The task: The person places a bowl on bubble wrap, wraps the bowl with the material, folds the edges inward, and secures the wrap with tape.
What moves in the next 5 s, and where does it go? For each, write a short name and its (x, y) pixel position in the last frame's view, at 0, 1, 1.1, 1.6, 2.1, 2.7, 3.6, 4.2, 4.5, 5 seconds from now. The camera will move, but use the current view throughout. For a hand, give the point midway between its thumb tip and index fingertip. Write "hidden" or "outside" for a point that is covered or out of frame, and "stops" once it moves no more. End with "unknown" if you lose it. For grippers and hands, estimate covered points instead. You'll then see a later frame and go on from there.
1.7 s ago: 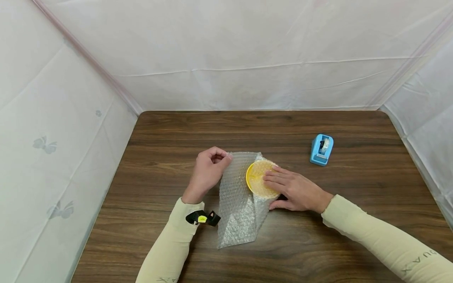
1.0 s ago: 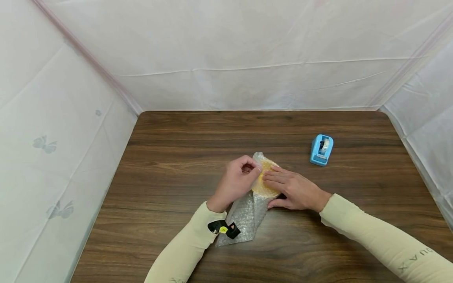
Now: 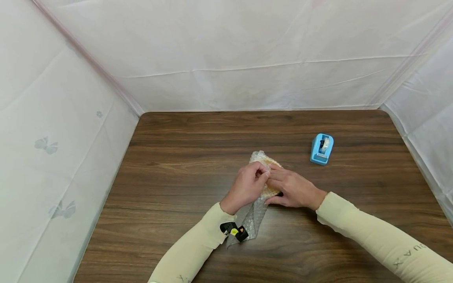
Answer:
right hand: (257, 195) (259, 198) (259, 197) (264, 195) (268, 193) (271, 189) (269, 187) (272, 177) (268, 177) (269, 179)

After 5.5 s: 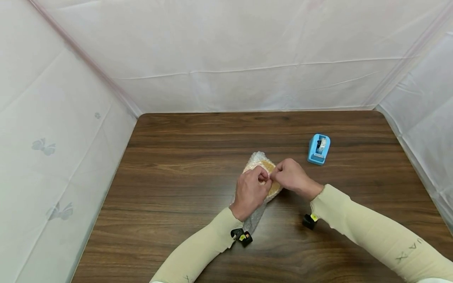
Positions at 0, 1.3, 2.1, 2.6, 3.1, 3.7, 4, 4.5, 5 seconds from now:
bubble wrap sheet: (265, 199) (255, 192) (256, 192) (256, 192) (259, 189) (260, 182) (259, 180) stops
yellow bowl: (268, 180) (265, 175) (265, 175) (263, 176) (262, 177) stops
left hand: (264, 180) (230, 235) (233, 233) (235, 229) (242, 211) (250, 181) (255, 167) (253, 161) (255, 160)
right hand: (268, 181) (277, 178) (278, 177) (274, 176) (271, 176) stops

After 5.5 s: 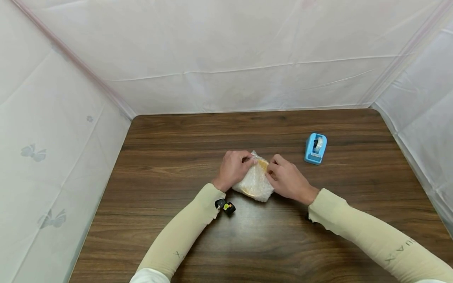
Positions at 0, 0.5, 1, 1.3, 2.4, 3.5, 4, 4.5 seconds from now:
left hand: (251, 160) (250, 161) (251, 162) (251, 161) (247, 182) (240, 188) stops
right hand: (262, 175) (264, 174) (261, 195) (262, 192) (263, 191) (260, 194) (273, 182) (314, 149)

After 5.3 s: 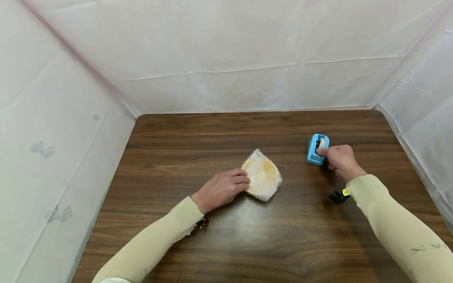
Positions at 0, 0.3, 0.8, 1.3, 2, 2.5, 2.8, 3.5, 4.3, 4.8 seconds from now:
piece of clear tape: hidden hidden (323, 150) (319, 157) (303, 160) (282, 161) (270, 171) (261, 162) stops
right hand: (313, 153) (315, 148) (319, 151) (311, 162) (297, 162) (277, 163) (267, 175) (259, 165) (261, 162) (265, 160)

